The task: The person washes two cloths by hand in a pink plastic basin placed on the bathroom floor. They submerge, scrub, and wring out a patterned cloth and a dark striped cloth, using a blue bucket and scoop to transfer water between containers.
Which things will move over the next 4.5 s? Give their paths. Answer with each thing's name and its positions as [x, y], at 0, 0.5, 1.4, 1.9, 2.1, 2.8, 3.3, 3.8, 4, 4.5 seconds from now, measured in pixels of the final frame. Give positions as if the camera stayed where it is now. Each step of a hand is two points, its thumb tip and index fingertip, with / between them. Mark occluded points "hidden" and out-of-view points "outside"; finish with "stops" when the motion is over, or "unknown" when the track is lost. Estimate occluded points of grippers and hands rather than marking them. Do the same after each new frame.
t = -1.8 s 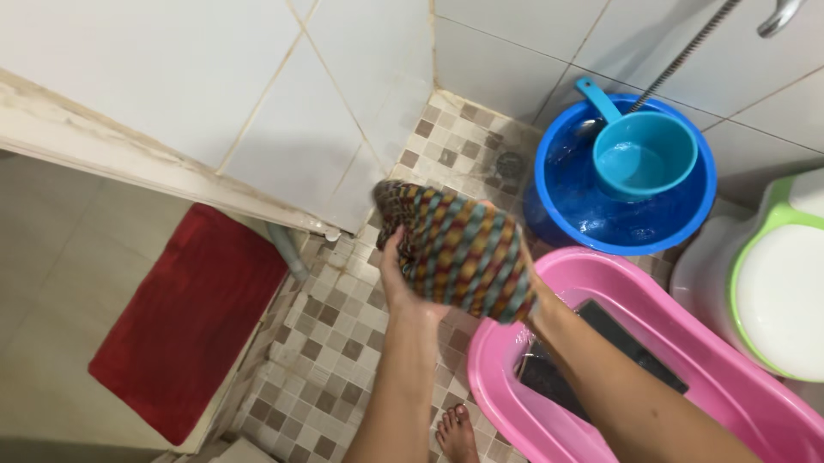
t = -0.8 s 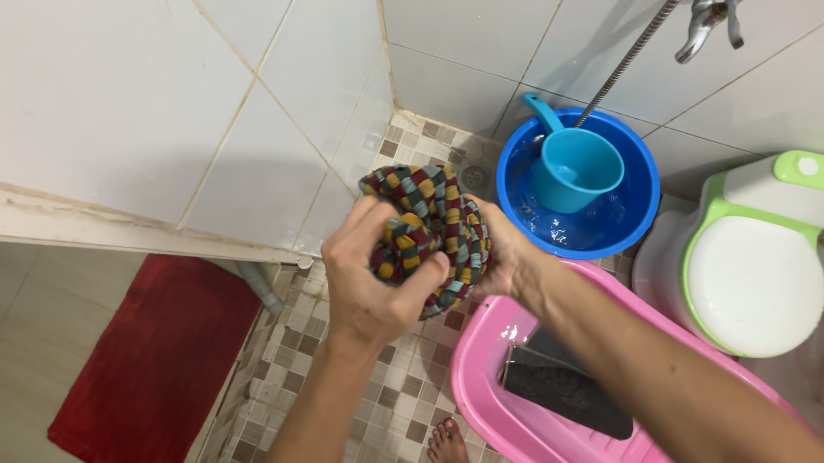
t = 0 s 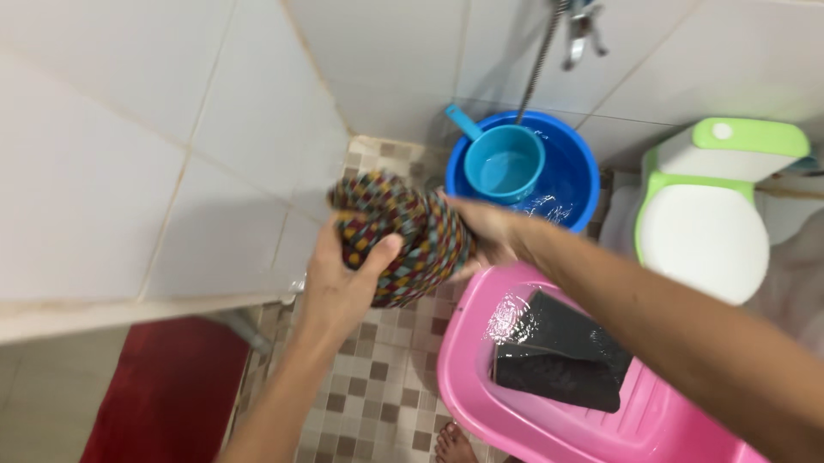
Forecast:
multicolored woven cloth: [406, 238] [559, 297] [534, 314] [515, 341] [542, 341] [533, 330] [530, 335] [530, 335] [530, 335] [555, 441]
pink plastic basin: [612, 379] [612, 379] [612, 379] [612, 379] [612, 379] [612, 379] [612, 379] [579, 400] [567, 434] [563, 431]
left hand: [398, 241]/[373, 217] [542, 289]/[509, 271] [524, 304]/[513, 280] [512, 316]/[522, 307] [524, 324]/[529, 313] [514, 312]/[517, 301] [522, 271]/[542, 263] [564, 261]/[587, 261] [635, 306]/[651, 315] [564, 434]/[579, 430]
right hand: [437, 196]/[422, 232] [659, 358]/[653, 335] [579, 321]/[600, 310] [539, 343]/[567, 341] [548, 335]/[577, 323] [553, 323]/[579, 332] [665, 393]/[690, 388] outside outside outside

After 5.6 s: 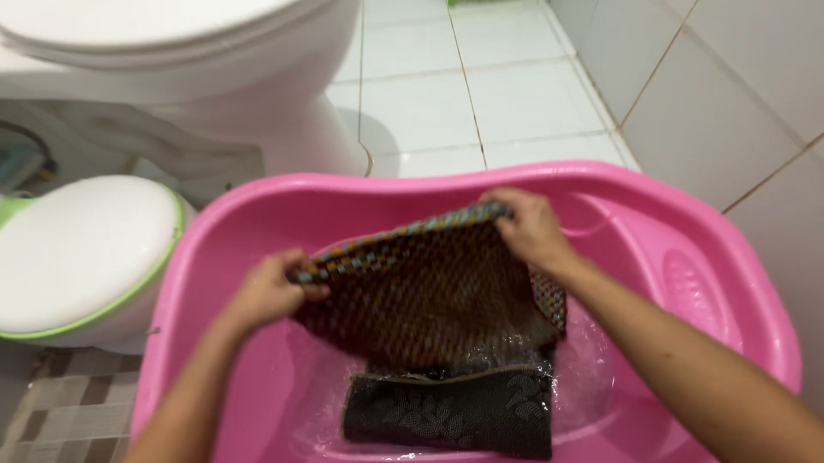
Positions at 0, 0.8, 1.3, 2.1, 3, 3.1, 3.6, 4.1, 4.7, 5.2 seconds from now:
multicolored woven cloth: [431, 289] [436, 314] [428, 337] [388, 198] [415, 356] [416, 355] [411, 364] [406, 367] [402, 341] [391, 367]
left hand: [321, 294]/[311, 285] [410, 302]/[402, 282] [385, 312]/[383, 299] [236, 216]/[239, 197] [377, 327]/[348, 322] [377, 325]/[360, 329] [390, 339]/[373, 339] [420, 367]/[380, 333] [390, 305]/[361, 304] [340, 347]/[340, 345]
right hand: [504, 222]/[484, 208] [444, 313]/[443, 279] [440, 313]/[451, 288] [473, 117]/[471, 91] [417, 337]/[436, 305] [416, 332]/[437, 306] [408, 318]/[429, 316] [405, 336]/[423, 313] [417, 344]/[424, 297] [442, 328]/[450, 298]

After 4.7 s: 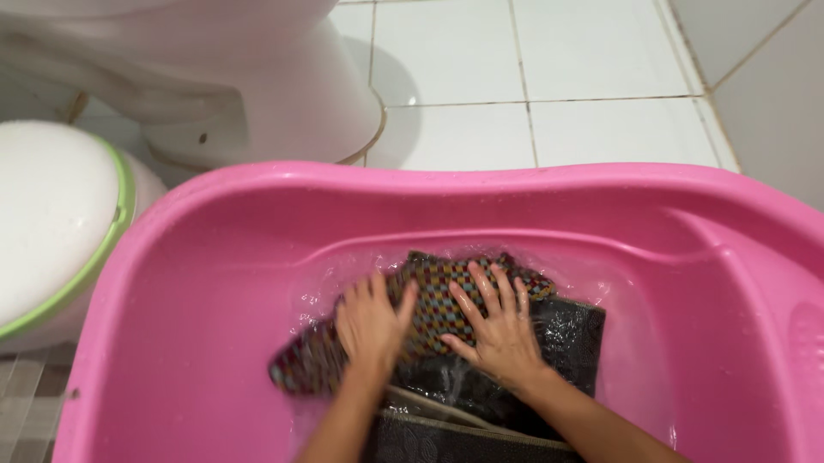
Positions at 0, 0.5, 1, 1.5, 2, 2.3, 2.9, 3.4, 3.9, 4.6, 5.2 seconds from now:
multicolored woven cloth: [425, 315] [411, 353] [437, 358] [422, 302] outside [465, 226] [497, 262] [566, 296] [392, 240] [669, 372] [633, 419]
left hand: [415, 288]/[382, 282] [357, 331]/[357, 327] [370, 327]/[365, 319] [390, 255]/[363, 202] unknown
right hand: [445, 337]/[457, 283] [475, 321]/[487, 285] [481, 323]/[491, 288] [449, 205]/[463, 184] [429, 265]/[457, 171] [522, 149]/[506, 146] [545, 168]/[510, 169] [509, 211]/[491, 239] [563, 247]/[501, 148] [498, 208]/[476, 239] [436, 290]/[476, 286]

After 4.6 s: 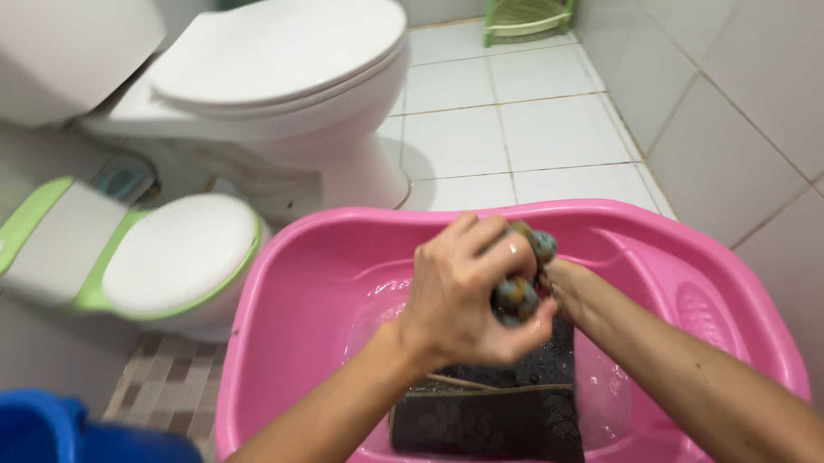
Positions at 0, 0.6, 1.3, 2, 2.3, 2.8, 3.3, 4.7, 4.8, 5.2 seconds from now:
multicolored woven cloth: [525, 273] [525, 329] [389, 264] [188, 236] [180, 242] stops
dark HOME mat: [489, 399] [489, 399] [489, 399] [489, 399] [489, 399] [479, 373] [463, 359] [443, 336] [443, 340] [455, 354]
left hand: [545, 303]/[518, 275] [548, 403]/[566, 373] [333, 229]/[324, 237] [175, 248]/[108, 262] [373, 284]/[365, 276] [435, 321]/[430, 321] [501, 240]/[498, 238] [349, 285]/[339, 303] [340, 278]/[330, 297] [330, 321]/[312, 307]
right hand: [478, 234]/[468, 254] [446, 283]/[472, 290] [431, 193]/[419, 239] [411, 250]/[413, 228] [506, 311]/[512, 284] [508, 324]/[504, 341] [525, 213]/[496, 249] [562, 298]/[563, 288] [566, 300]/[568, 290] [602, 332]/[627, 320]

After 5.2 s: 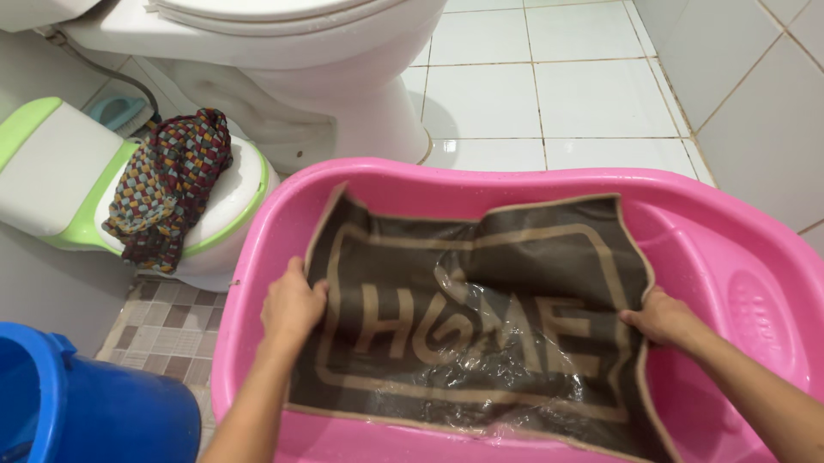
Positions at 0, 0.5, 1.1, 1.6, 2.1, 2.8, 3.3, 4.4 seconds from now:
dark HOME mat: [470, 328] [484, 332] [499, 351] [512, 346] [503, 342] [478, 340] [465, 352] [413, 351]
left hand: [329, 282]/[309, 265] [463, 334]/[438, 281] [480, 311]/[460, 315] [523, 285]/[505, 254] [514, 275]/[500, 266] [421, 333]/[423, 301] [426, 351]/[404, 316] [288, 282]/[281, 257]
right hand: [619, 314]/[646, 303] [491, 310]/[521, 253] [490, 296]/[508, 287] [538, 309]/[555, 270] [529, 272]/[537, 282] [514, 335]/[519, 299] [479, 340]/[466, 301] [560, 315]/[590, 300]

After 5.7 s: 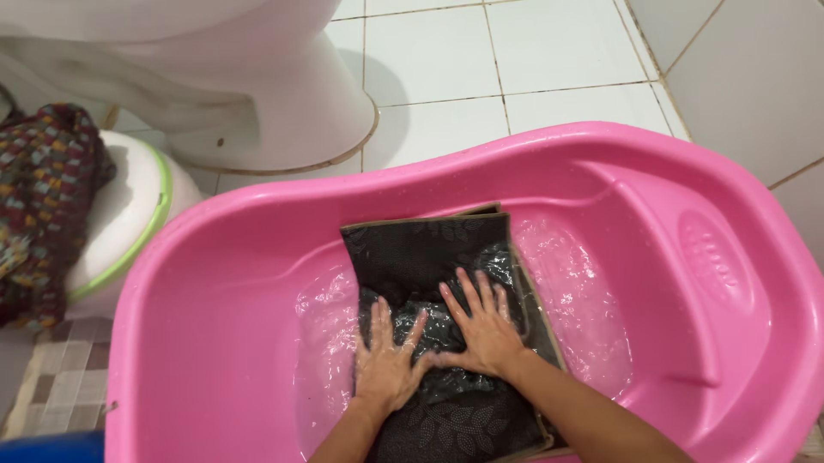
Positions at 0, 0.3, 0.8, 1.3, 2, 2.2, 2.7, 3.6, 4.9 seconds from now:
dark HOME mat: [448, 334] [444, 329] [399, 247] [418, 325] [426, 331] [422, 326] [398, 310] [426, 358] [313, 320]
left hand: [437, 347]/[424, 302] [378, 250]/[345, 245] [278, 227]/[265, 194] [334, 300]/[331, 275] [379, 261]/[356, 272] [374, 270]/[353, 266] [324, 362]/[319, 335] [395, 324]/[360, 293] [142, 150]/[116, 117]
right hand: [434, 363]/[443, 283] [497, 233]/[516, 216] [490, 178]/[483, 157] [475, 260]/[471, 238] [402, 261]/[429, 254] [406, 261]/[430, 237] [442, 329]/[427, 305] [422, 326]/[433, 273] [512, 275]/[509, 241]

